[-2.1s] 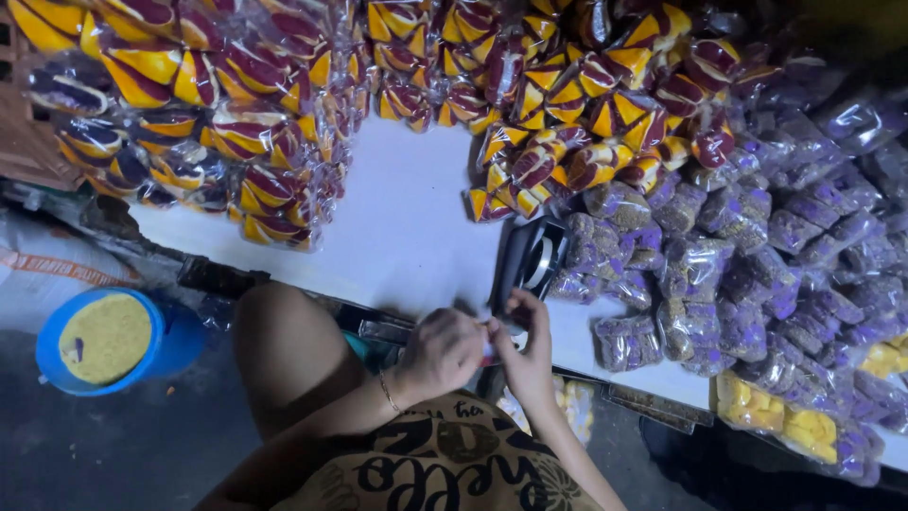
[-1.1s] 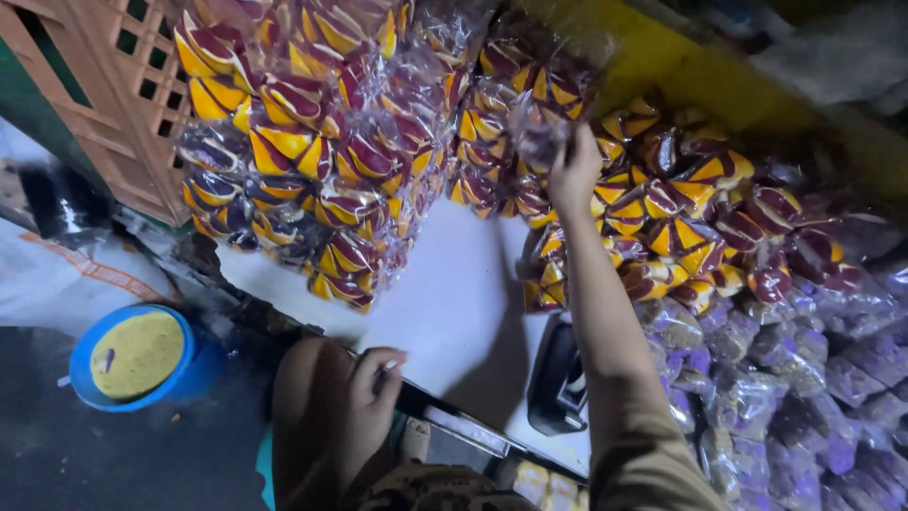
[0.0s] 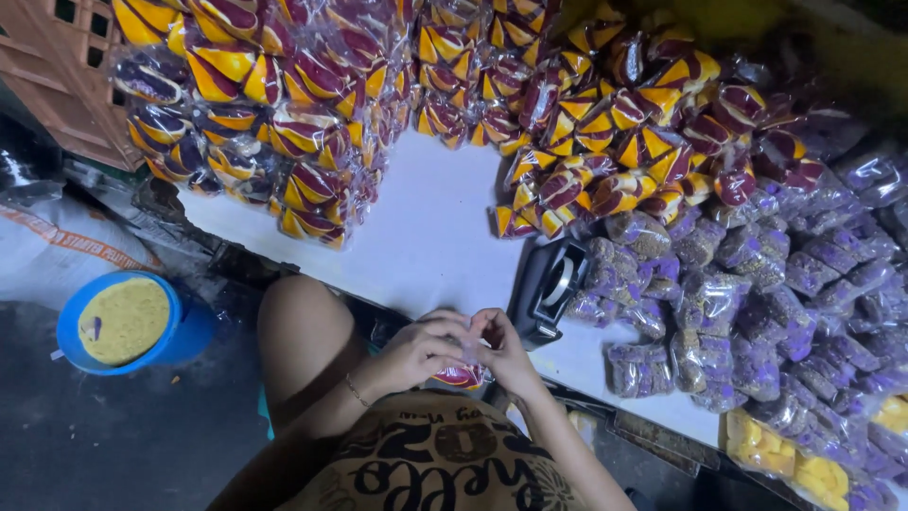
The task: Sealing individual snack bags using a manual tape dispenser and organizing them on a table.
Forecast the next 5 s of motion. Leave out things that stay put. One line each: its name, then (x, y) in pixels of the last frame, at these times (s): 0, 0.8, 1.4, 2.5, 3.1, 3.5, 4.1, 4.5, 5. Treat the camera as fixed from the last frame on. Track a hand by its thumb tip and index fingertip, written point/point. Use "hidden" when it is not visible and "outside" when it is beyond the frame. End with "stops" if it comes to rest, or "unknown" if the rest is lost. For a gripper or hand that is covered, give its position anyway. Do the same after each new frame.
bagged maroon and yellow pastry: (460, 372) (463, 390) (493, 361) hidden (790, 137) stops
bagged maroon and yellow pastry: hidden hidden hidden hidden (420, 256) (442, 354) (470, 377) (459, 381) (479, 378)
left hand: (468, 363)/(465, 356) (472, 372)/(456, 372) (497, 327)/(496, 320) (406, 316)/(411, 310) (402, 271)/(375, 248) (453, 316)/(444, 313) (473, 359)/(480, 358) (459, 376)/(457, 371) (475, 351)/(456, 356)
right hand: (465, 344)/(475, 325) (489, 372)/(485, 385) (546, 351)/(553, 354) (497, 102)/(523, 77) (438, 207)/(441, 216) (448, 346)/(451, 344) (474, 343)/(485, 336) (471, 371)/(470, 370) (556, 314)/(558, 325)

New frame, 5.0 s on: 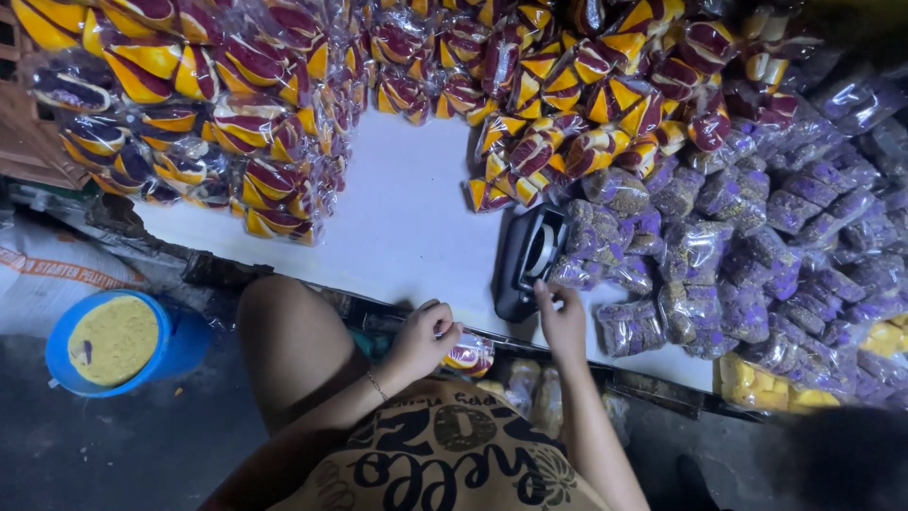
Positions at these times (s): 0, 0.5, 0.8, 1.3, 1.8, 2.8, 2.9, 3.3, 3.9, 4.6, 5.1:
bagged maroon and yellow pastry: (467, 353) (476, 334) (466, 329) hidden hidden hidden hidden hidden hidden hidden hidden
bagged maroon and yellow pastry: hidden hidden hidden hidden (389, 75) (450, 343) (447, 346) (449, 361) (470, 351) (461, 320) (675, 166)
left hand: (460, 327)/(441, 335) (467, 305)/(449, 314) (459, 306)/(442, 316) (387, 296)/(388, 289) (358, 268)/(365, 274) (453, 330)/(455, 328) (446, 328)/(446, 320) (452, 350)/(443, 352) (458, 321)/(443, 326) (440, 287)/(429, 289) (398, 276)/(395, 264)
right hand: (538, 280)/(542, 290) (498, 326)/(494, 327) (472, 310)/(475, 299) (472, 37)/(473, 20) (409, 57)/(417, 69) (450, 314)/(460, 293) (463, 304)/(462, 311) (455, 350)/(458, 352) (529, 286)/(538, 297) (440, 334)/(453, 297) (414, 105)/(433, 107)

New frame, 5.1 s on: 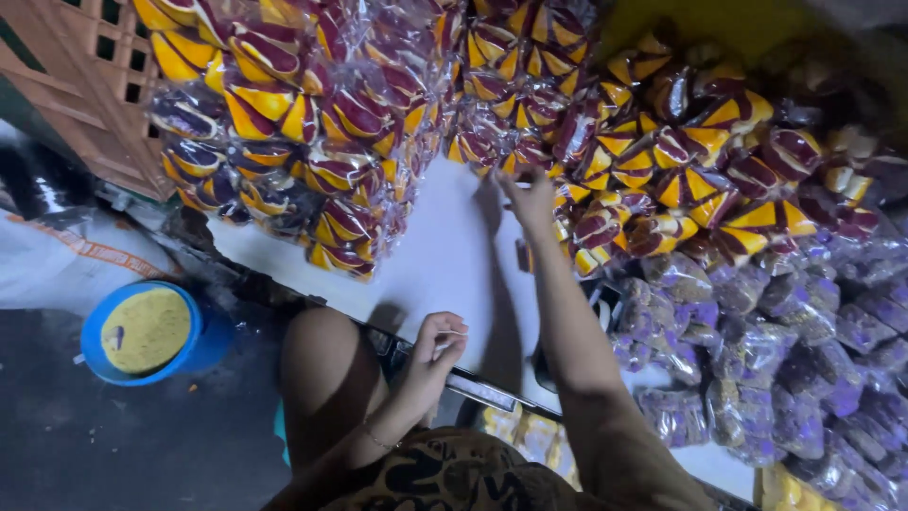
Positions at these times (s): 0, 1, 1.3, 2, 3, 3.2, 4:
bagged maroon and yellow pastry: (475, 148) (481, 409) (496, 420) (502, 435) (532, 419) (535, 421) hidden
left hand: (462, 342)/(460, 329) (497, 367)/(488, 367) (500, 400)/(494, 392) (500, 420)/(490, 416) (516, 375)/(498, 382) (525, 395)/(513, 410) (431, 353)/(433, 342)
right hand: (497, 170)/(512, 173) (502, 409)/(499, 411) (524, 389)/(509, 378) (510, 415)/(513, 419) (532, 404)/(536, 393) (534, 382)/(548, 374) (500, 143)/(520, 138)

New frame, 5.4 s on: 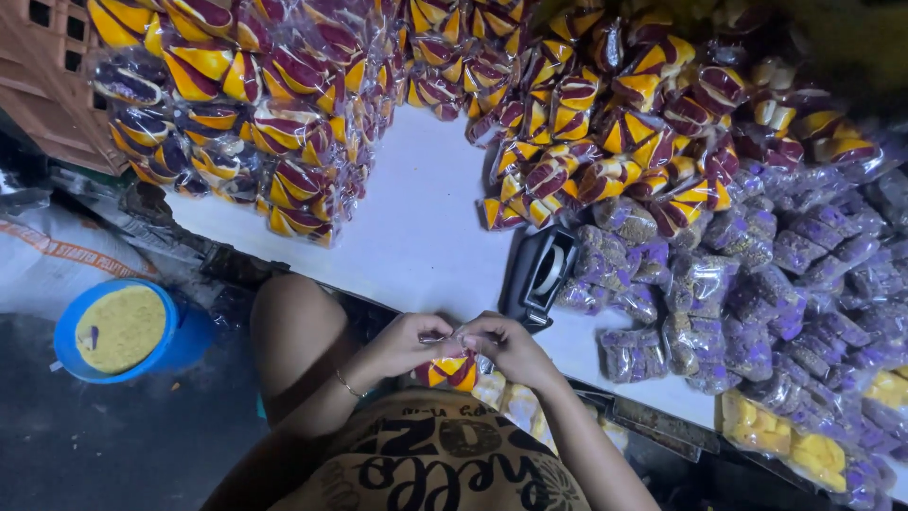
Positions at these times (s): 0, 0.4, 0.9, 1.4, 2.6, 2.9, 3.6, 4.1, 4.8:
bagged maroon and yellow pastry: (448, 369) (445, 353) (457, 306) (456, 324) (449, 373) (461, 368) (480, 346) (468, 326) hidden
left hand: (460, 348)/(458, 341) (460, 336)/(458, 330) (450, 270)/(444, 260) (459, 267)/(456, 262) (461, 355)/(459, 349) (470, 360)/(454, 358) (477, 325)/(467, 323) (456, 295)/(448, 286) (374, 311)/(379, 310)
right hand: (464, 342)/(456, 336) (485, 320)/(485, 304) (497, 303)/(504, 299) (468, 307)/(469, 301) (456, 360)/(459, 357) (478, 356)/(471, 356) (540, 343)/(545, 346) (453, 340)/(464, 304) (509, 57)/(508, 50)

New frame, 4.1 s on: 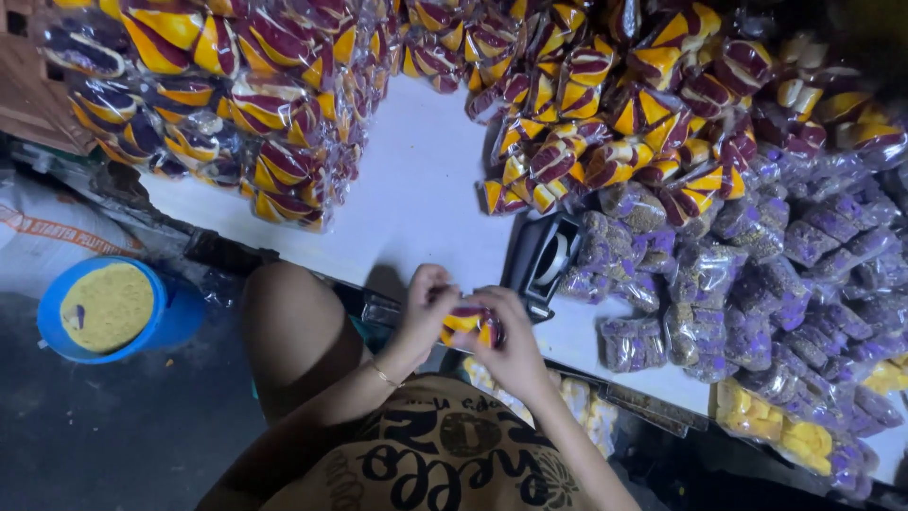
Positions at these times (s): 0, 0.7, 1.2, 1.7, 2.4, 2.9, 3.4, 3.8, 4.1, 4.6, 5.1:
bagged maroon and yellow pastry: hidden (491, 28) (432, 292) (428, 345) (445, 354) (460, 359) (475, 353) (488, 333) (480, 332) hidden hidden
left hand: (455, 288)/(447, 279) (369, 305)/(374, 303) (419, 258)/(422, 266) (448, 311)/(446, 300) (458, 335)/(457, 325) (461, 342)/(447, 340) (468, 321)/(454, 322) (483, 306)/(472, 314) (459, 295)/(458, 290) (389, 289)/(389, 276) (371, 265)/(367, 241)
right hand: (454, 339)/(465, 302) (515, 21)/(514, 13) (445, 244)/(451, 234) (439, 341)/(441, 344) (455, 339)/(469, 320) (467, 335)/(460, 346) (532, 299)/(542, 313) (490, 317)/(497, 304) (467, 354)/(480, 308) outside (473, 47)/(478, 59)

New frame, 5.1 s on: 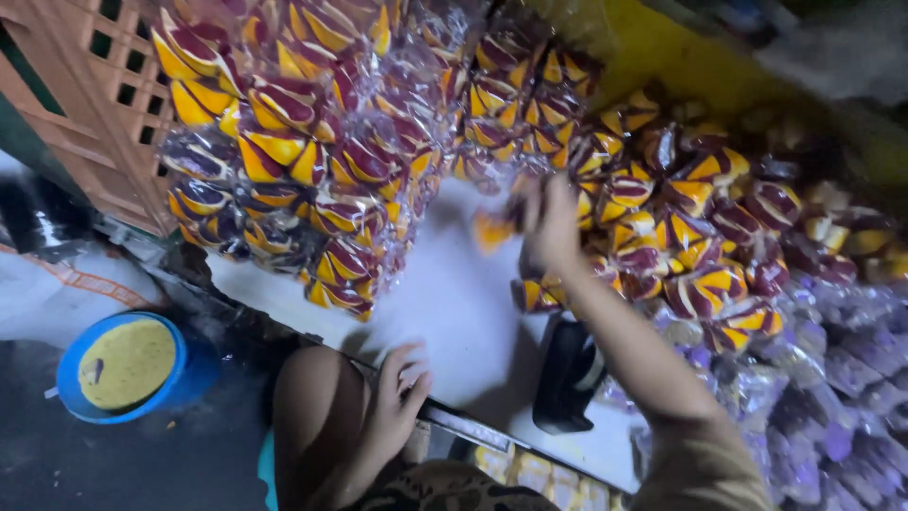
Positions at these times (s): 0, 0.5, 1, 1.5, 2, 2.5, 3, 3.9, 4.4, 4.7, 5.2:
bagged maroon and yellow pastry: (499, 223) (469, 464) (496, 474) (494, 482) (528, 482) (540, 469) (775, 307) (792, 281) (803, 265) stops
bagged maroon and yellow pastry: hidden hidden hidden hidden hidden hidden hidden (501, 289) (476, 470) (491, 473) (490, 485)
left hand: (424, 376)/(421, 350) (480, 416)/(483, 422) (506, 464)/(505, 457) (498, 470)/(492, 464) (521, 447)/(503, 453) (535, 458)/(529, 467) (461, 419)/(457, 387) (465, 358)/(434, 309) (496, 425)/(490, 437) (516, 461)/(510, 452) (490, 474)/(486, 466)
right hand: (537, 188)/(540, 197) (486, 453)/(480, 459) (498, 442)/(510, 428) (510, 473)/(511, 475) (576, 409)/(580, 410) (552, 443)/(558, 420) (746, 324)/(798, 317) (536, 252)/(532, 259) (503, 465)/(490, 454) (514, 433)/(508, 422) (501, 476)/(503, 476)

